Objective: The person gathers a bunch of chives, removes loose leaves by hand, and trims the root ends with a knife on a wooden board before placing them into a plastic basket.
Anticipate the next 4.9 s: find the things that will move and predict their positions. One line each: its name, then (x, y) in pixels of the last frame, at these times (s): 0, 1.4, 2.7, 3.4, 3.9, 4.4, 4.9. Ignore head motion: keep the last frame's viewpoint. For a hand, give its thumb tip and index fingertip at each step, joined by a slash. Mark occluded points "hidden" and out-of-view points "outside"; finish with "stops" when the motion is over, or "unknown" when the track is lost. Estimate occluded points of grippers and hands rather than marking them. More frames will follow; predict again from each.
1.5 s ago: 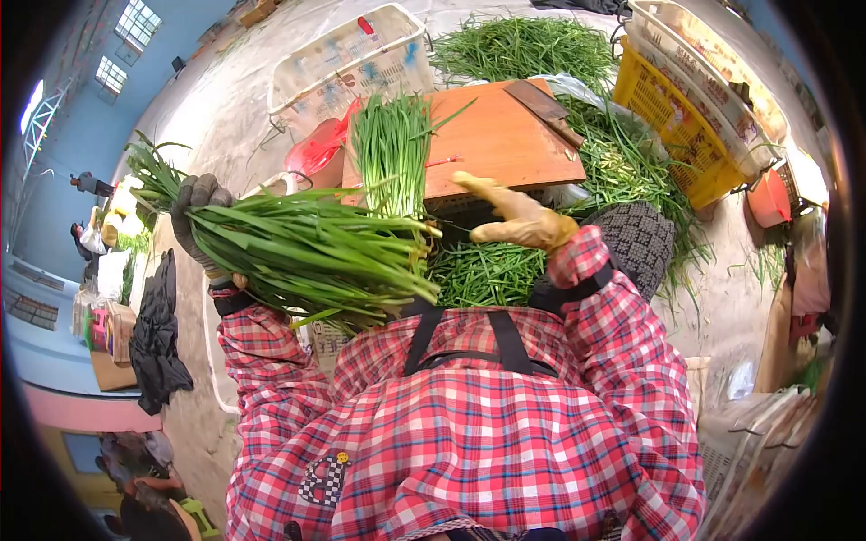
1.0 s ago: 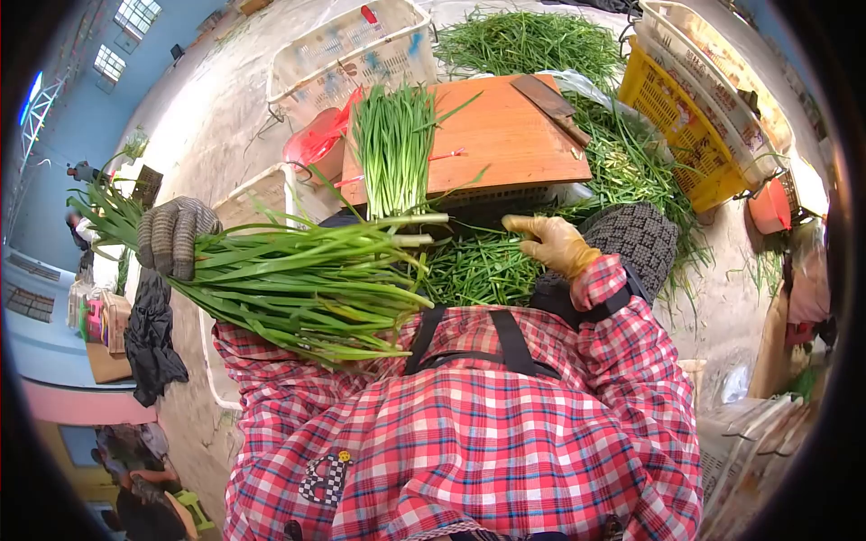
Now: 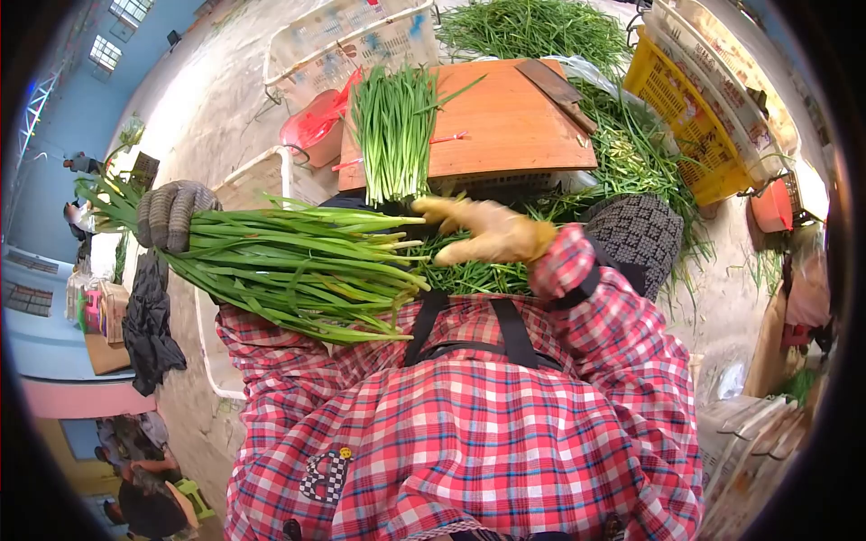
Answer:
bunch of long green chives: (268, 257) (273, 291) (299, 248) (319, 266) (330, 271) (341, 275) (338, 271)
left hand: (145, 241)/(146, 251) (139, 271)/(141, 290) (207, 205)/(221, 191) (235, 242)/(249, 236) (248, 249)/(261, 242) (253, 252)/(271, 243) (251, 247)/(267, 238)
right hand: (449, 255)/(431, 205) (403, 266)/(367, 208) (401, 227)/(386, 208) (519, 237)/(516, 216) (388, 201)/(383, 204) (487, 229)/(475, 203) (391, 185)/(393, 186)

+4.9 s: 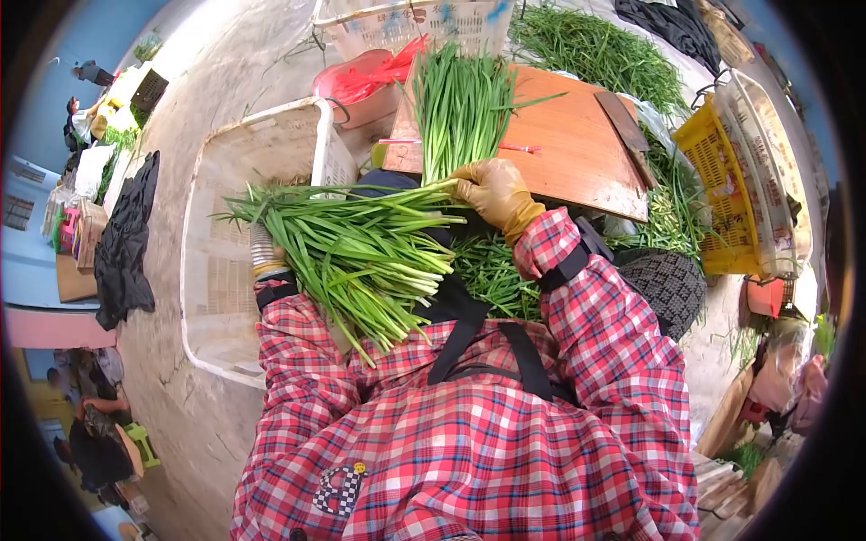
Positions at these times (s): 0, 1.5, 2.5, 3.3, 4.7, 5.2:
bunch of long green chives: (352, 250) (343, 253) (349, 252) (357, 250) (339, 235) (345, 233)
left hand: (260, 204)/(279, 197) (251, 214)/(267, 208) (247, 218)/(265, 206) (253, 220)/(268, 205) (238, 221)/(253, 213) (247, 223)/(257, 217)
right hand: (452, 184)/(450, 184) (452, 224)/(463, 221) (497, 237)/(491, 227) (512, 262)/(514, 257) (409, 281)/(412, 259) (585, 257)/(585, 261)

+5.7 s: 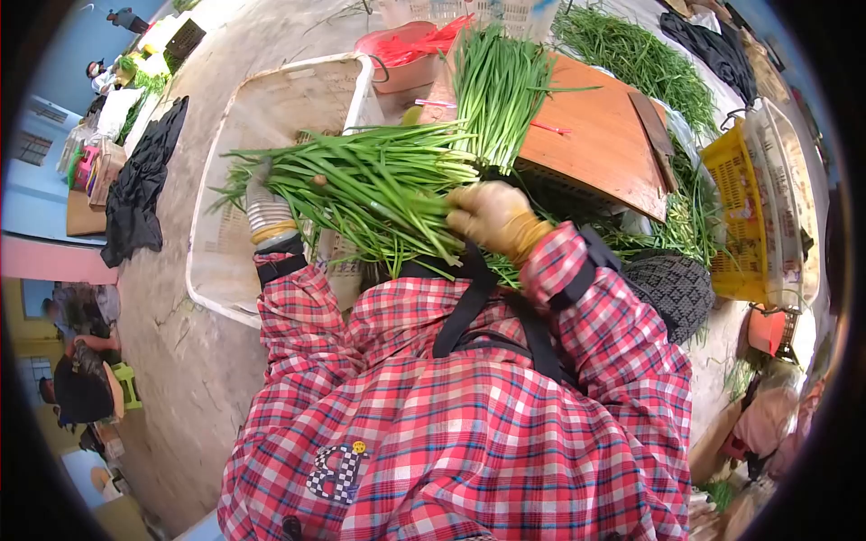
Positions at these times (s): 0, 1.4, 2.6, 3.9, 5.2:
bunch of long green chives: (368, 183) (382, 174) (384, 175) (378, 175) (237, 186)
left hand: (269, 160)/(281, 154) (300, 196)/(291, 176) (289, 181)/(300, 173) (281, 170)/(298, 163) (226, 168)/(236, 150)
right hand: (456, 217)/(455, 205) (459, 266)/(460, 255) (552, 259)/(556, 257) (461, 243)/(476, 237) (445, 179)/(444, 183)

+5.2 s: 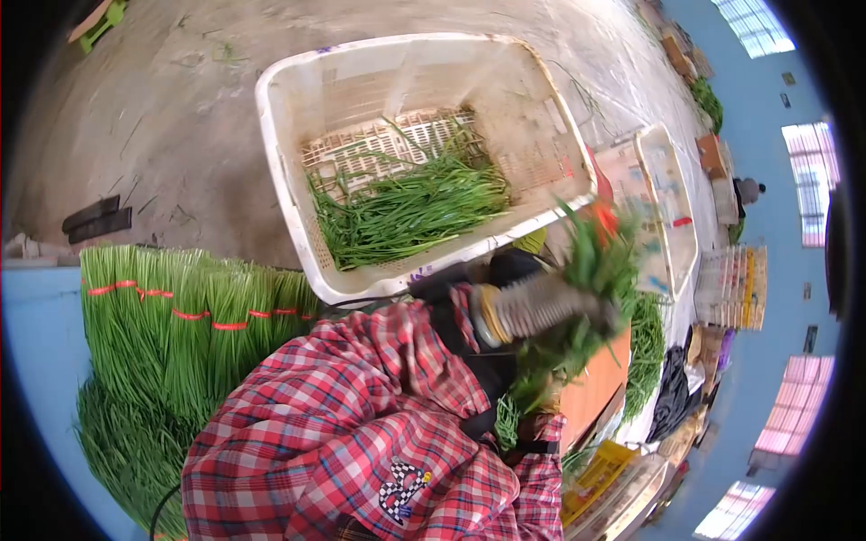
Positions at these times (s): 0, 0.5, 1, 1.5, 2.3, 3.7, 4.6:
bunch of long green chives: (575, 308) (515, 301) (494, 278) (496, 283) (590, 350) (623, 410) (618, 337)
left hand: (603, 318)/(612, 315) (496, 202)/(504, 204) (487, 179)/(494, 185) (496, 187)/(501, 195) (642, 291)/(643, 298) (674, 383)/(669, 386) (682, 263)/(682, 275)
right hand: (545, 355)/(536, 347) (569, 433)/(554, 441) (536, 415)/(533, 409) (507, 397)/(506, 379) (579, 422)/(638, 392) (592, 462)/(596, 453) outside

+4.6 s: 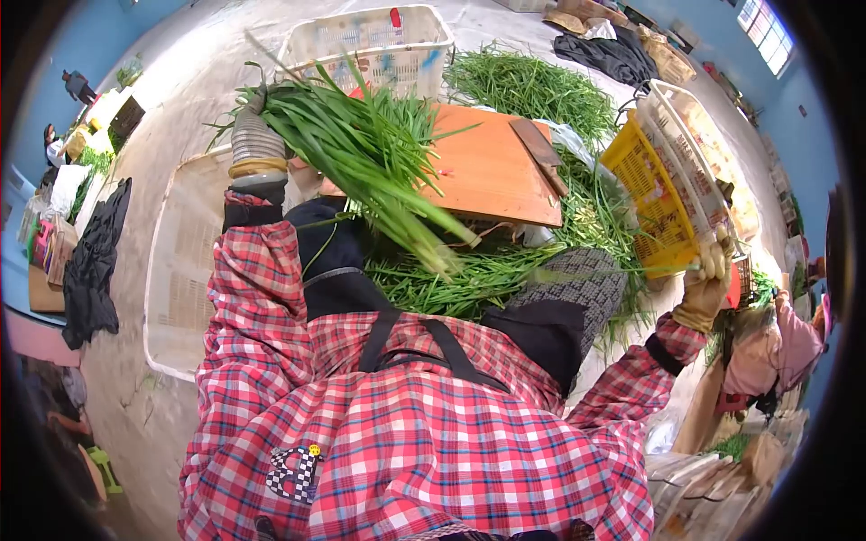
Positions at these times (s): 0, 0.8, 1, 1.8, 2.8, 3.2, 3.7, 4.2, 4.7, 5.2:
bunch of long green chives: (352, 151) (354, 137) (343, 138) (516, 153) (314, 113) (207, 196) (220, 217) (251, 202) (293, 198) (374, 227)
left hand: (260, 89)/(277, 84) (249, 59)/(268, 54) (242, 58)/(266, 53) (544, 153)/(538, 117) (291, 183)/(315, 188) (218, 260)/(238, 238) (225, 264)/(246, 247) (245, 257)/(268, 211) (274, 254)/(305, 254) (362, 280)/(379, 269)
right hand: (733, 255)/(722, 227) (431, 284)/(416, 280) (497, 298)/(490, 265) (468, 154)/(489, 109) (397, 261)/(371, 237) (386, 293)/(376, 276) (321, 199)/(317, 178) (401, 252)/(407, 255) (445, 336)/(447, 335) (456, 221)/(442, 194)

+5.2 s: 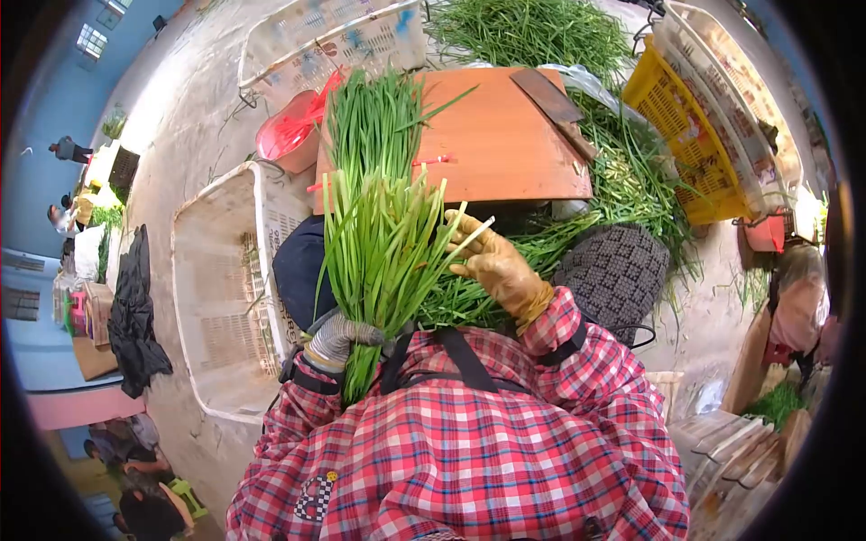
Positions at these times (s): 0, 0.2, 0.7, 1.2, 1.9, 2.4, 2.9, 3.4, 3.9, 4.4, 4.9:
bunch of long green chives: (379, 270) (396, 278) (398, 285) (386, 285) (392, 288) (404, 295) (391, 294) (396, 290) (400, 291) (398, 291) (411, 290)
left hand: (377, 339)/(396, 311) (390, 346)/(413, 312) (391, 344)/(419, 319) (379, 345)/(404, 326) (378, 349)/(411, 331) (402, 355)/(420, 329) (374, 349)/(409, 327) (387, 353)/(409, 319) (384, 354)/(411, 324) (372, 340)/(400, 322) (378, 337)/(402, 331)
right hand: (467, 260)/(448, 215) (496, 239)/(474, 223) (471, 277)/(458, 276) (585, 199)/(569, 205) (584, 185)/(577, 177) (459, 286)/(468, 266) (628, 160)/(637, 147) (467, 241)/(458, 249) (581, 169)/(579, 160) (510, 233)/(501, 244) (488, 211)/(471, 201)

